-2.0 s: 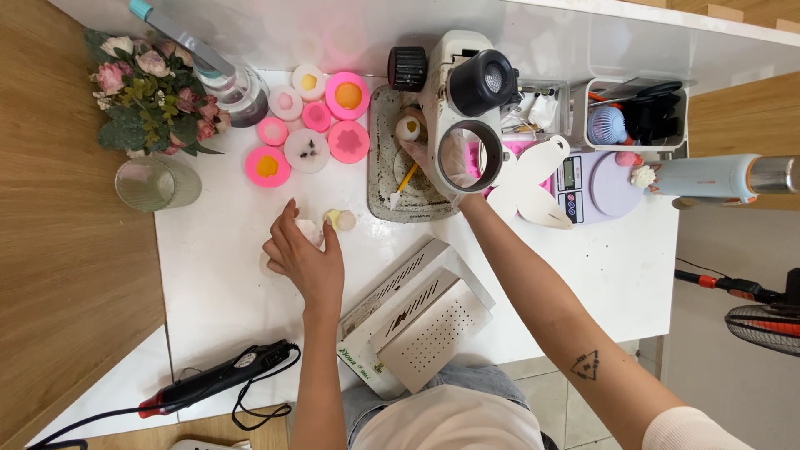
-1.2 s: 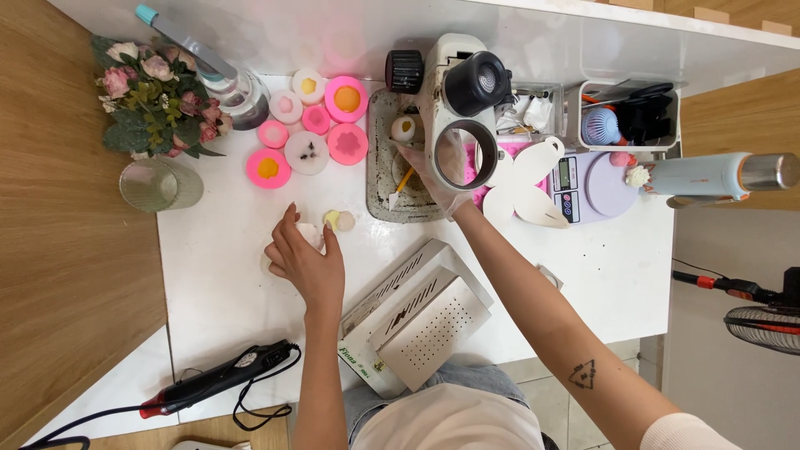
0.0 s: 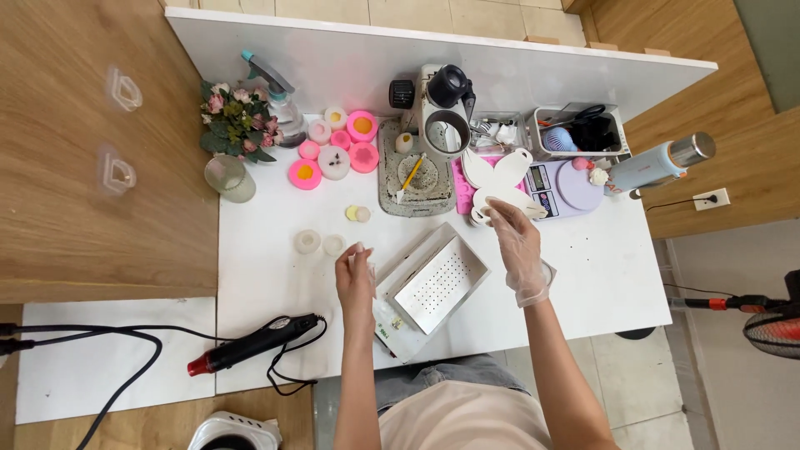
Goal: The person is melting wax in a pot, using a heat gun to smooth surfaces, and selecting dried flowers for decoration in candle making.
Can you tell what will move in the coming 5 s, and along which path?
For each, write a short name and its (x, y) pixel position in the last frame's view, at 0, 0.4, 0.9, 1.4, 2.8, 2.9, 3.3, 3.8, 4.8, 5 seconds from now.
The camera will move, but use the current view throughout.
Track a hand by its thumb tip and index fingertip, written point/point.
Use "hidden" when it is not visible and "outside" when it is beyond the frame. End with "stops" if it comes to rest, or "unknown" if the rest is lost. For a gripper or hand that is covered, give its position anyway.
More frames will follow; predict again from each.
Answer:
white folded tissue: (364, 260) (351, 302) (350, 348) (390, 408) outside outside outside outside outside outside
left hand: (360, 251)/(354, 247) (333, 290)/(341, 278) (346, 344)/(331, 330) (381, 415)/(361, 405) outside outside outside outside outside outside
right hand: (493, 213)/(488, 201) (479, 218)/(470, 207) (376, 230)/(365, 193) (339, 224)/(327, 207) outside outside outside outside outside outside

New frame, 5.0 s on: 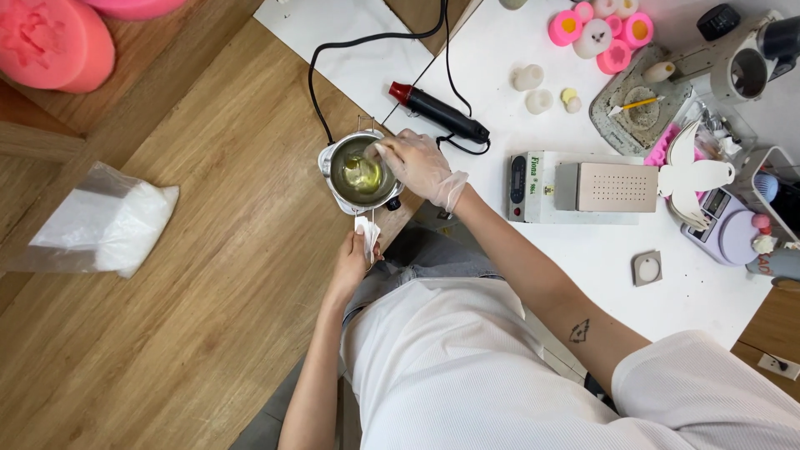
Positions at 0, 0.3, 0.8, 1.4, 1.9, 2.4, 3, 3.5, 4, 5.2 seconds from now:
gold stirring spoon: (365, 160) (366, 172) (373, 162) (364, 165) (370, 171) (381, 165) (370, 151) (368, 148) (377, 163) (358, 161)
right hand: (379, 149)/(374, 159) (383, 147)/(379, 157) (385, 141)/(380, 152) (376, 139)/(376, 157) (382, 141)/(380, 155) (391, 137)/(389, 153) (386, 132)/(383, 146) (387, 125)/(384, 142) (383, 128)/(383, 145) (460, 124)/(462, 103)

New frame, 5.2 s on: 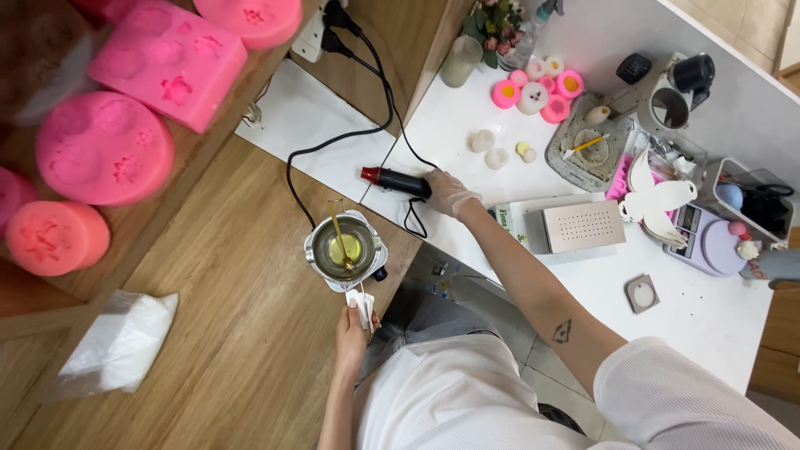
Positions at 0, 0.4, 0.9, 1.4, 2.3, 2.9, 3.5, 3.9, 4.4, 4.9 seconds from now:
white folded tissue: (361, 306) (366, 307) (367, 308) (357, 316) (372, 326) (376, 331) stops
black and red heat gun: (400, 183) (400, 188) (435, 202) (470, 225) (461, 261) (460, 266) stops
steel melting pot with wire handle: (344, 247) (347, 247) (348, 250) (343, 258) (354, 274) (359, 279) stops
left hand: (353, 303)/(369, 309) (354, 301)/(371, 303) (355, 304)/(373, 304) (346, 308)/(365, 311) (364, 325)/(378, 327) (368, 329)/(382, 331) (369, 328)/(384, 332) stops
right hand: (426, 199)/(423, 181) (424, 206)/(428, 182) (463, 225)/(451, 211) (507, 277)/(478, 224) (504, 273)/(485, 269) (495, 273)/(473, 258) stops

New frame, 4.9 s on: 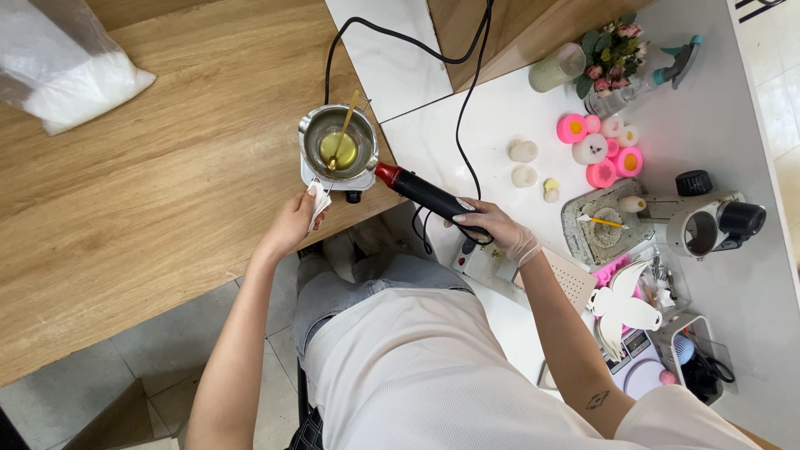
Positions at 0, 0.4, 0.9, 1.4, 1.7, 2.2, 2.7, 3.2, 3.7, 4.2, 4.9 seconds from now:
white folded tissue: (319, 200) (320, 201) (320, 200) (321, 200) (322, 200) (321, 200) (322, 200) (321, 203) (324, 199) (328, 205) (346, 200)
black and red heat gun: (429, 196) (431, 194) (431, 195) (432, 199) (431, 198) (431, 197) (432, 193) (430, 200) (432, 193) (425, 172) (380, 122)
left hand: (313, 189)/(323, 210) (314, 189)/(325, 210) (314, 189)/(325, 210) (314, 190)/(325, 209) (316, 190)/(325, 210) (315, 189)/(325, 211) (316, 190)/(327, 211) (316, 192)/(327, 213) (317, 190)/(328, 211) (318, 193)/(330, 210) (333, 185)/(356, 200)
right hand: (458, 218)/(445, 201) (459, 218)/(446, 200) (459, 219)/(448, 202) (460, 222)/(447, 205) (459, 222)/(447, 203) (460, 221)/(448, 205) (460, 219)/(448, 204) (459, 221)/(447, 206) (462, 218)/(451, 204) (452, 197)/(456, 167) (405, 142)/(405, 102)

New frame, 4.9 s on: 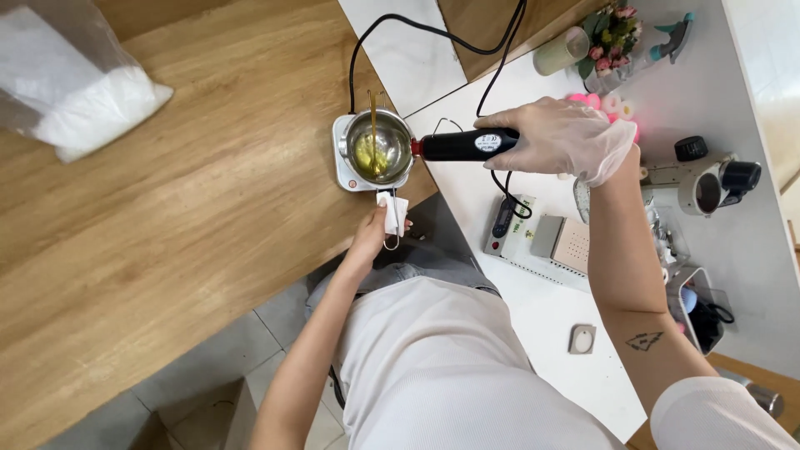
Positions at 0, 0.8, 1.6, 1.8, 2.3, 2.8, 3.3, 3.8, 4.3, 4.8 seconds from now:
black and red heat gun: (462, 146) (443, 120) (436, 111) (436, 109) (436, 110) (437, 113) (437, 116) (437, 121) stops
right hand: (496, 166)/(484, 124) (468, 141)/(465, 109) (458, 135)/(458, 101) (456, 131)/(458, 99) (455, 131)/(459, 101) (460, 134)/(461, 103) (459, 139)/(462, 105) (457, 145)/(462, 112) stops

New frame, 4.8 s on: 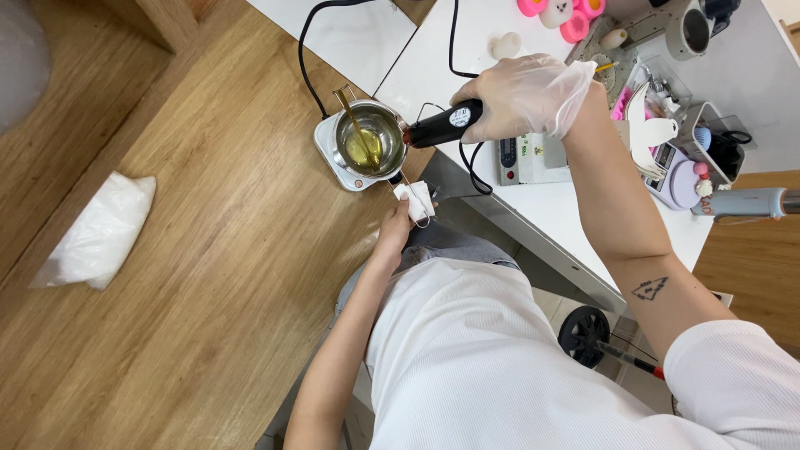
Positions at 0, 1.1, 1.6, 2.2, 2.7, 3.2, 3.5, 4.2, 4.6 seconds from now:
white folded tissue: (415, 200) (417, 201) (417, 201) (416, 204) (411, 209) (396, 219) (374, 227) (408, 223) (411, 222)
black and red heat gun: (442, 126) (443, 130) (444, 129) (442, 130) (446, 131) (465, 136) (479, 124) stops
steel melting pot with wire handle: (370, 140) (371, 140) (371, 140) (373, 142) (372, 145) (381, 146) (375, 156) (382, 153) (385, 153)
left hand: (404, 194)/(424, 200) (405, 195)/(421, 200) (405, 195)/(422, 201) (405, 198)/(420, 203) (400, 202)/(417, 212) (384, 211)/(400, 222) (366, 217)/(376, 230) (396, 213)/(413, 222) (398, 214)/(415, 223)
right hand: (474, 143)/(462, 105) (471, 148)/(460, 110) (472, 148)/(462, 110) (472, 146)/(459, 110) (476, 145)/(465, 113) (497, 146)/(477, 118) (514, 139)/(493, 105) (512, 134)/(494, 101) (514, 133)/(500, 104)

